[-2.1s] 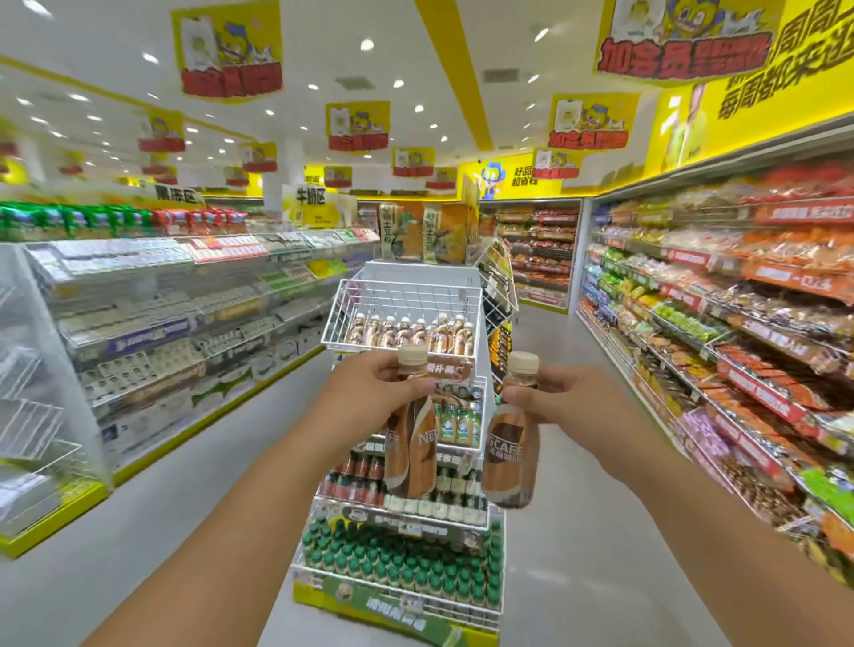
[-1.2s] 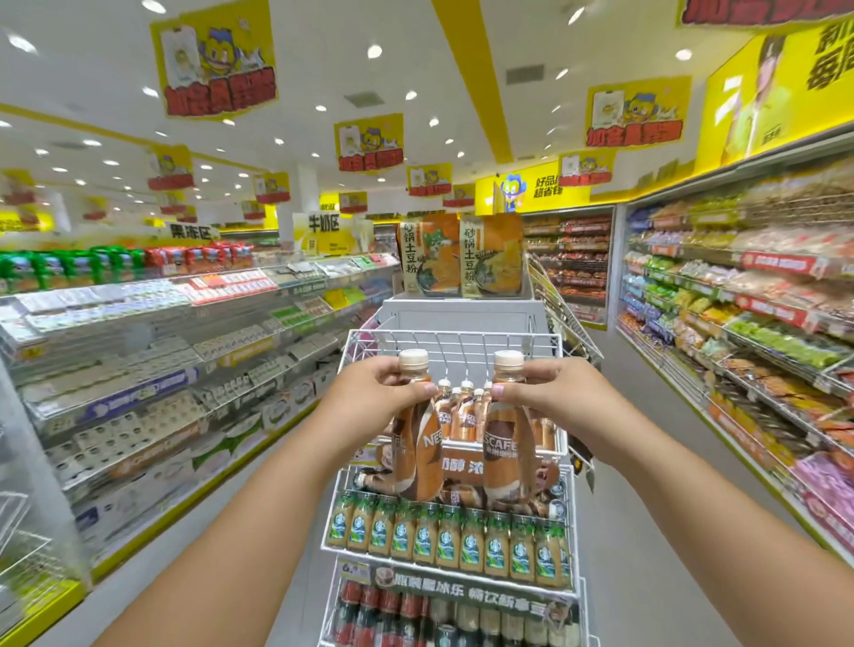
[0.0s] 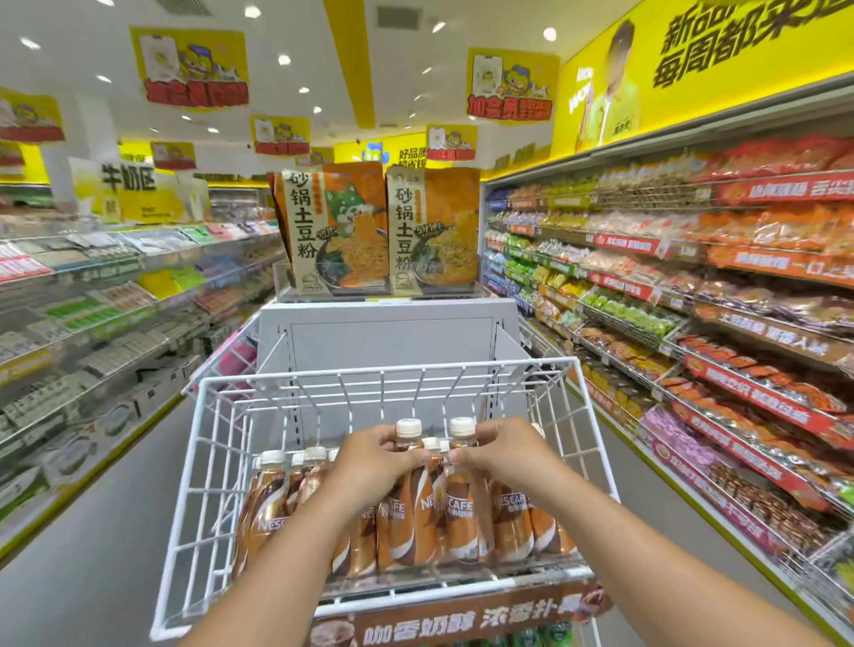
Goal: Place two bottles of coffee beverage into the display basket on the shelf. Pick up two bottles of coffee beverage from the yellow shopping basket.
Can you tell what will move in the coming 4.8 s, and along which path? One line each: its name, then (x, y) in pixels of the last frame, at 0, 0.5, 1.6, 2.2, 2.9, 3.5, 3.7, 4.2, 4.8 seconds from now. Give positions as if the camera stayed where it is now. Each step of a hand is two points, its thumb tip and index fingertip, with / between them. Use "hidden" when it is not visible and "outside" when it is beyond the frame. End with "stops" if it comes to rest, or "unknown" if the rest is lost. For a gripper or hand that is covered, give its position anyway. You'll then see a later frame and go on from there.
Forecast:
brown Nescafe coffee bottle: (407, 499) (419, 511) (444, 497) (444, 497) (444, 497) hidden hidden hidden hidden
brown Nescafe coffee bottle: (466, 495) (463, 505) (487, 491) (487, 491) (487, 491) hidden hidden hidden hidden
left hand: (436, 456)/(419, 436) (437, 458)/(403, 439) (409, 498)/(392, 440) (490, 629)/(458, 521) outside unknown
right hand: (434, 462)/(455, 455) (441, 461)/(466, 448) (453, 496)/(469, 456) outside/(581, 547) unknown

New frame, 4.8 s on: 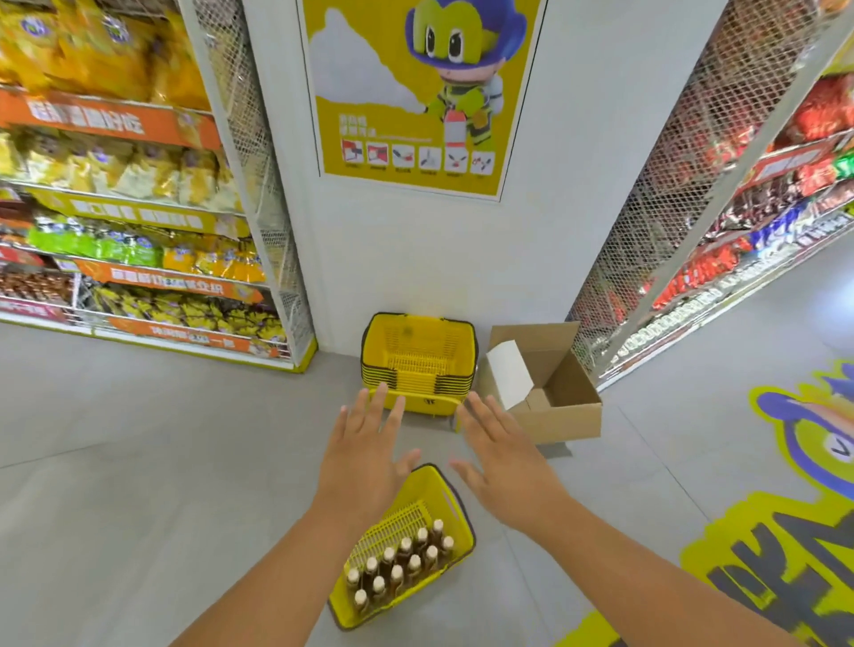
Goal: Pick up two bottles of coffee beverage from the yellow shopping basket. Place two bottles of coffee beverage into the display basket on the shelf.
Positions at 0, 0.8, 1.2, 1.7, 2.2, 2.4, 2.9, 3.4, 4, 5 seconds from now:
brown Nescafe coffee bottle: (420, 540) (420, 540) (420, 540) (420, 540) (421, 536) (419, 529) (415, 519) (399, 466) (376, 351) (115, 361)
brown Nescafe coffee bottle: (436, 532) (436, 532) (436, 532) (436, 532) (435, 529) (434, 526) (432, 514) (429, 454) (441, 323) (325, 207)
left hand: (416, 446)/(396, 399) (435, 467)/(412, 458) (425, 511)/(406, 497) (427, 535)/(411, 515) (428, 536)/(420, 523) (426, 529)/(418, 521) (421, 516)/(415, 512) (402, 462)/(397, 453) (366, 330)/(361, 321) outside
right hand: (452, 452)/(462, 406) (461, 442)/(462, 445) (435, 498)/(429, 478) (429, 525)/(428, 509) (435, 531)/(433, 519) (433, 527)/(431, 520) (426, 516)/(427, 505) (428, 457)/(426, 443) (431, 309)/(426, 297) (247, 137)/(206, 119)

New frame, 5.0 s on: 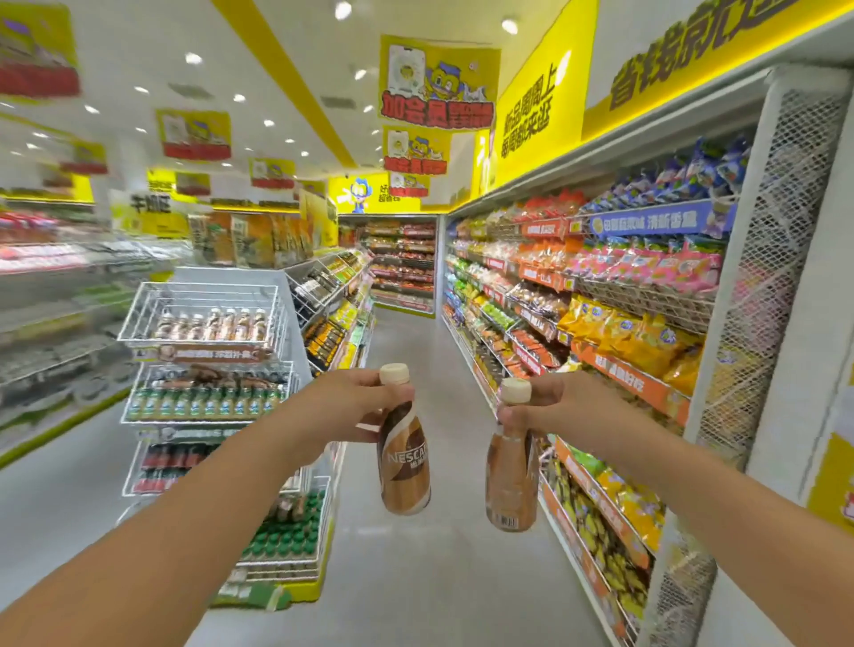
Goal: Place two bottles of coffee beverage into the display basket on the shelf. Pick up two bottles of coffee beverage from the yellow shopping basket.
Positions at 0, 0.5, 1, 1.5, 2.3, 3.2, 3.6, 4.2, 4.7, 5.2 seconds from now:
brown Nescafe coffee bottle: (402, 443) (168, 399) (28, 345) (93, 316) (133, 294) (172, 323) (177, 331) (173, 327) stops
brown Nescafe coffee bottle: (512, 458) (290, 397) (151, 352) (164, 319) (177, 310) (200, 335) (206, 344) (204, 340) (210, 335) (210, 335)
left hand: (406, 387)/(406, 388) (189, 345)/(194, 350) (48, 299)/(55, 305) (106, 289)/(107, 294) (142, 277)/(144, 281) (180, 305)/(180, 310) (185, 312)/(185, 315) (180, 308)/(182, 302) (173, 314)/(177, 300) (173, 318)/(182, 303)
right hand: (492, 413)/(490, 401) (268, 360)/(274, 354) (117, 312)/(129, 310) (141, 292)/(151, 294) (159, 286)/(166, 289) (183, 309)/(191, 312) (187, 314)/(202, 317) (185, 305)/(200, 304) (182, 317)/(198, 304) (190, 321)/(207, 307)

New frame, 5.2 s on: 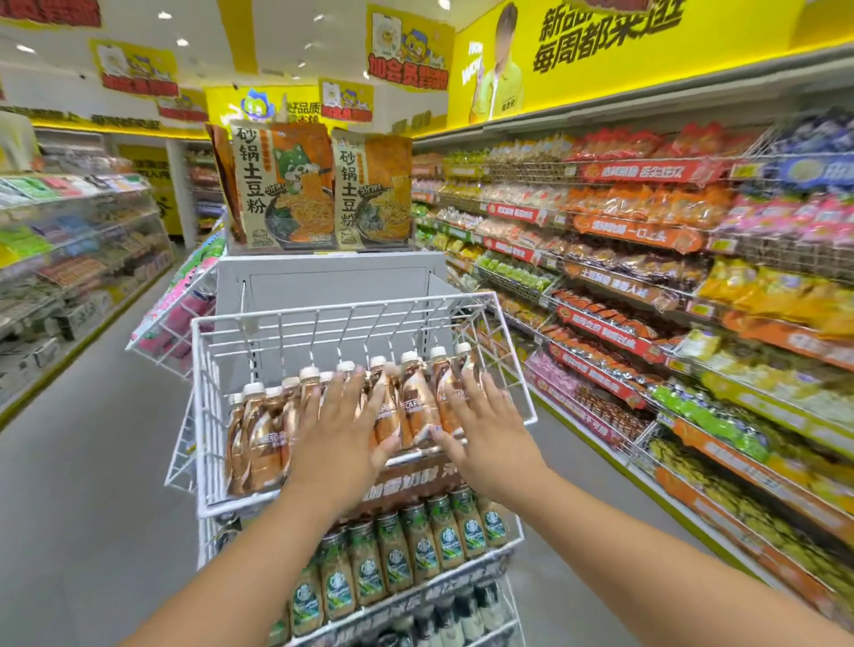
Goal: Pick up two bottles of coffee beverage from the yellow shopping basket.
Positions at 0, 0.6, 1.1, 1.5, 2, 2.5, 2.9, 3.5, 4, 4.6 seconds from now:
left hand: (407, 430)/(390, 377) outside/(801, 496) outside outside outside outside outside outside outside outside
right hand: (449, 428)/(460, 378) outside outside outside outside outside outside outside outside outside

